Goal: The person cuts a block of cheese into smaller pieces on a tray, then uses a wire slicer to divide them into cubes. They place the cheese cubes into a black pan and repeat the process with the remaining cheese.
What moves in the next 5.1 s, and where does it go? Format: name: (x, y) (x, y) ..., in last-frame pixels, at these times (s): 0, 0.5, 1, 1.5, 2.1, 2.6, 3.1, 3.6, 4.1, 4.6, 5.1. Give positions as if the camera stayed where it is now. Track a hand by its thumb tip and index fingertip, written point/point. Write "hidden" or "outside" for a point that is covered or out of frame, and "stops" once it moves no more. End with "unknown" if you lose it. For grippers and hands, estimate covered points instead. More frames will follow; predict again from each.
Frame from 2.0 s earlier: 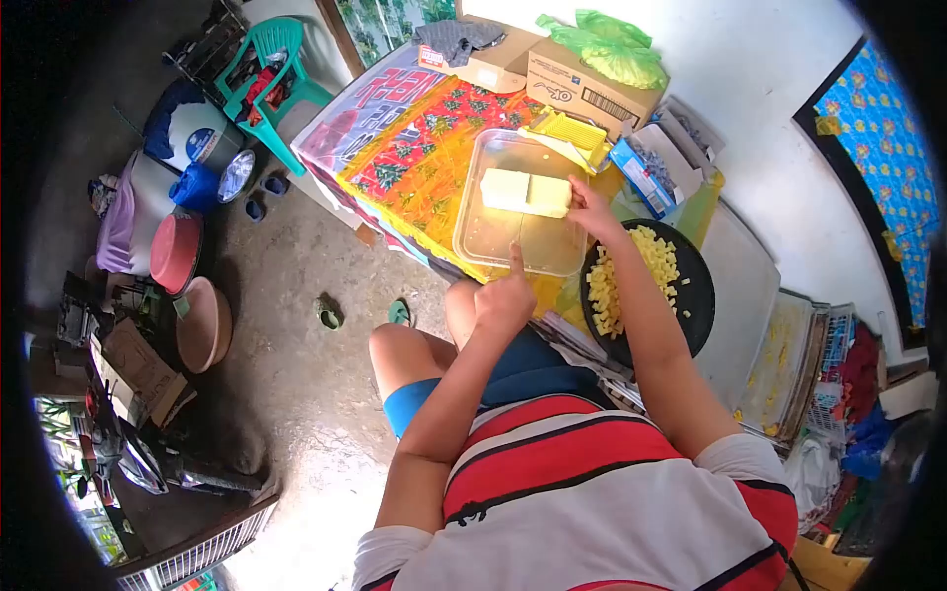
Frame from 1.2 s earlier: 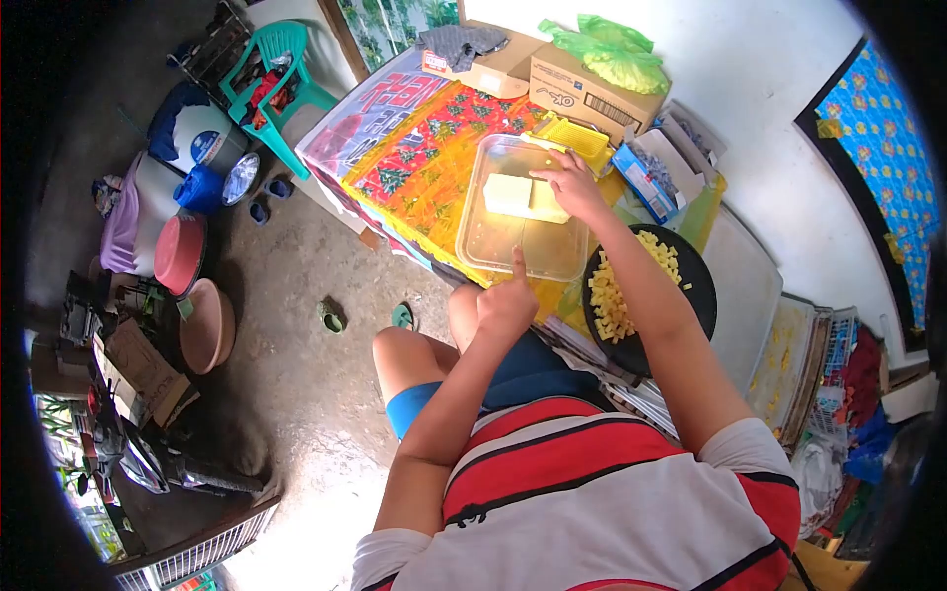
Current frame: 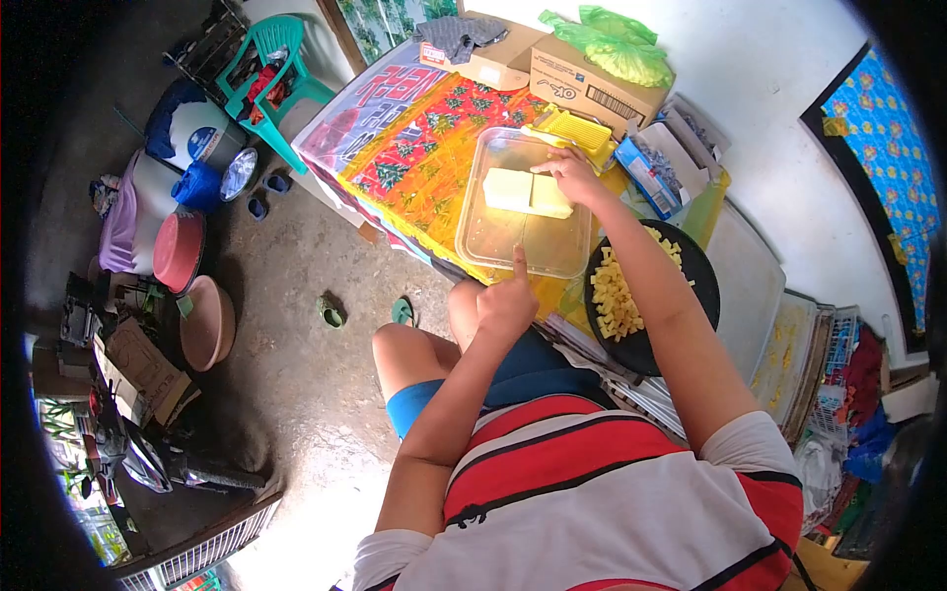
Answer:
right hand: (555, 174)/(532, 170) (556, 175)/(532, 170) (555, 173)/(531, 170) (552, 170)/(532, 170) (551, 169)/(532, 172) (553, 170)/(533, 172) (552, 171)/(535, 172) (550, 171)/(536, 175) (547, 168)/(538, 173) (535, 208)/(538, 156) (548, 222)/(544, 160)

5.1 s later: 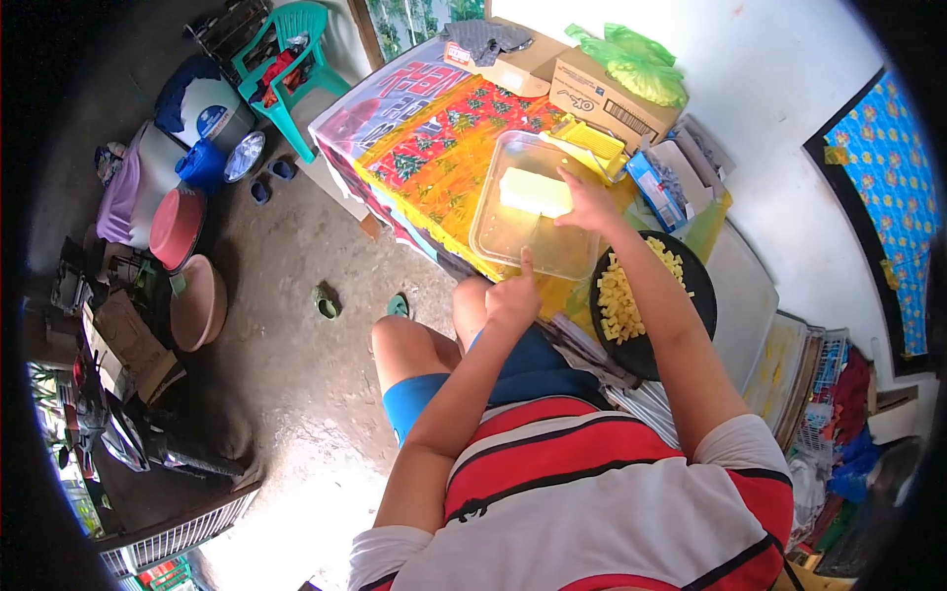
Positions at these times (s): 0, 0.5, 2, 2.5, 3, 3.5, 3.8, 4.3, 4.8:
kitchen knife: (534, 236) (536, 236) (484, 186) (493, 155) (509, 149) (517, 149) (522, 135) stops
pale yellow cheese half-block: (559, 199) (574, 203) (582, 203) stops
pale yellow cheese half-block: (521, 189) (521, 189) (521, 189) (521, 189) (518, 187) (544, 161) (585, 190) (608, 219) (610, 211)
left hand: (530, 293)/(518, 247) (530, 290)/(519, 247) (456, 221)/(456, 196) (472, 207)/(464, 186) (478, 210)/(470, 190) (487, 216)/(473, 178) (518, 195)/(510, 163) (576, 137)/(565, 154) (570, 136)/(572, 142)
right hand: (560, 225)/(561, 166) (570, 229)/(580, 170) (545, 243)/(549, 225) (543, 226)/(559, 174) (518, 216)/(521, 166) (539, 186)/(552, 133) (581, 215)/(597, 163) (599, 246)/(622, 196) (601, 238)/(625, 191)

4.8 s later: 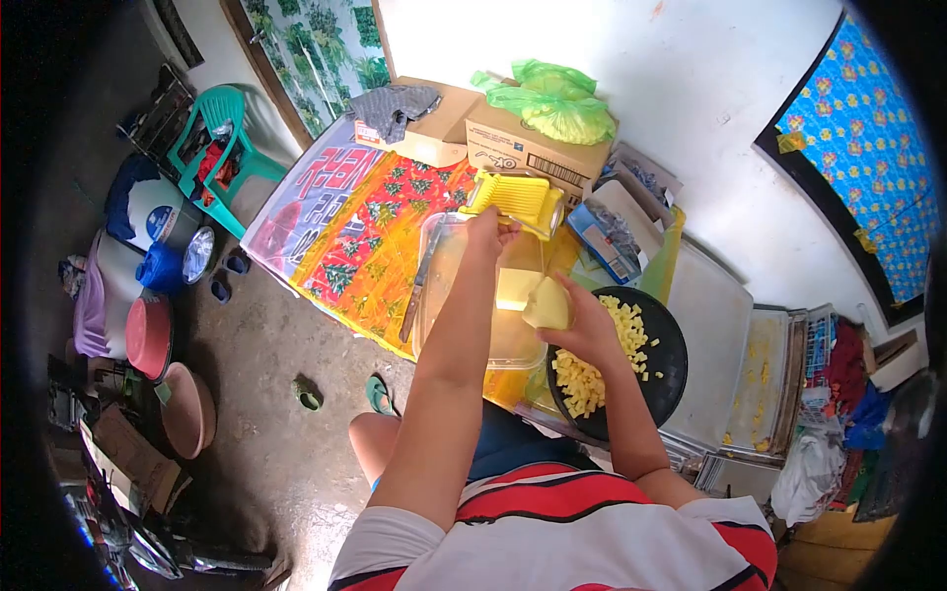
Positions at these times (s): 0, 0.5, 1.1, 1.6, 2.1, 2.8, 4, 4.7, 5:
pale yellow cheese half-block: (516, 290) (516, 290) (516, 290) (514, 294) (526, 270) (547, 309) (468, 292) (468, 297) (466, 299)
pale yellow cheese half-block: (546, 304) (509, 233) stops
yellow wire slicer: (516, 201) (442, 228) (441, 338) (460, 331) (475, 316) (478, 299) (471, 320) (465, 319) (464, 325)
left hand: (496, 205)/(501, 209) (402, 230)/(416, 239) (405, 322)/(411, 331) (429, 311)/(432, 324) (440, 296)/(446, 308) (502, 351)/(498, 304) (453, 260)/(451, 248) stops
right hand: (541, 335)/(560, 274) (507, 261)/(517, 208) (501, 312)/(484, 245) (518, 312)/(507, 249) (523, 290)/(541, 225) (536, 324)/(567, 265) (471, 313)/(486, 250) (471, 328)/(486, 270) (466, 327)/(477, 283)

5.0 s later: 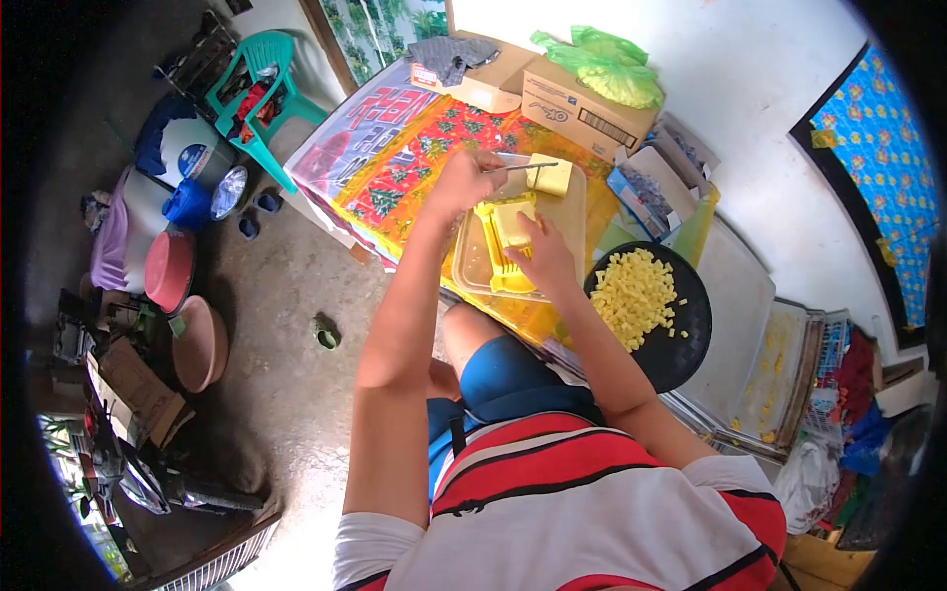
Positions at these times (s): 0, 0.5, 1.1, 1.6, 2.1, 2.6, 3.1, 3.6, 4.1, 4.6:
left hand: (504, 177)/(501, 169) (491, 192)/(486, 180) (490, 194)/(489, 181) (491, 210)/(490, 197) (492, 225)/(491, 213) (493, 226)/(492, 214) (493, 224)/(492, 211) (490, 212)/(490, 199) (493, 226)/(494, 210) (494, 229)/(494, 214)

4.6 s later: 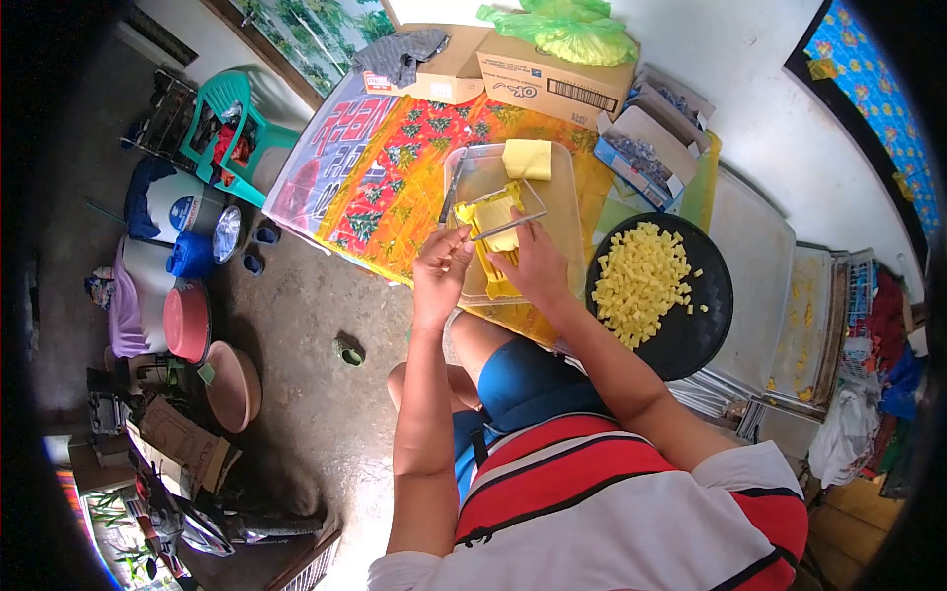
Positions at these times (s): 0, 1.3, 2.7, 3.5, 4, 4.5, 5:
left hand: (471, 245)/(469, 227) (478, 265)/(474, 246) (481, 270)/(477, 250) (483, 275)/(479, 256) stops
right hand: (494, 257)/(519, 209) (492, 258)/(530, 211) (511, 258)/(531, 220) (514, 259)/(532, 225) (514, 259)/(531, 228) (511, 264)/(535, 224) (537, 265)/(533, 251)

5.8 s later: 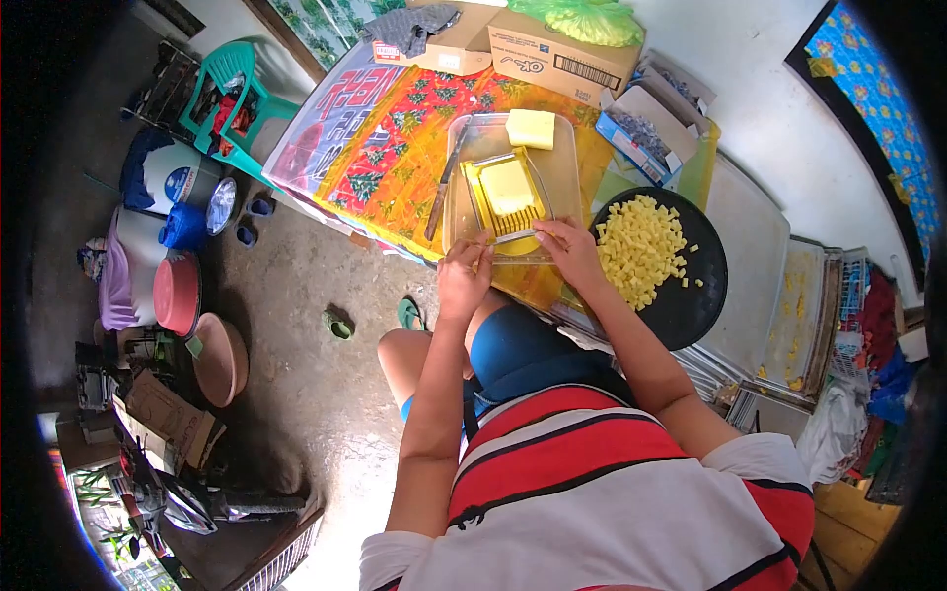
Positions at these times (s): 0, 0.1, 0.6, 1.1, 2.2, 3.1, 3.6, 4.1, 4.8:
pale yellow cheese half-block: (507, 186) (507, 186) (507, 186) (507, 186) (516, 178) (593, 200) (510, 171) (506, 181) (502, 181)
left hand: (489, 251)/(488, 234) (490, 252)/(488, 234) (490, 255)/(491, 241) (492, 257)/(491, 247) (495, 257)/(489, 251) (502, 223)/(492, 220) (462, 135)/(456, 129) (466, 142)/(459, 134) (468, 146)/(461, 139)
right hand: (538, 236)/(536, 223) (539, 237)/(537, 225) (539, 241)/(536, 229) (539, 244)/(538, 232) (509, 166)/(516, 148) (612, 211)/(579, 182) (502, 192)/(521, 157) (500, 205)/(531, 151) (501, 212)/(509, 165)

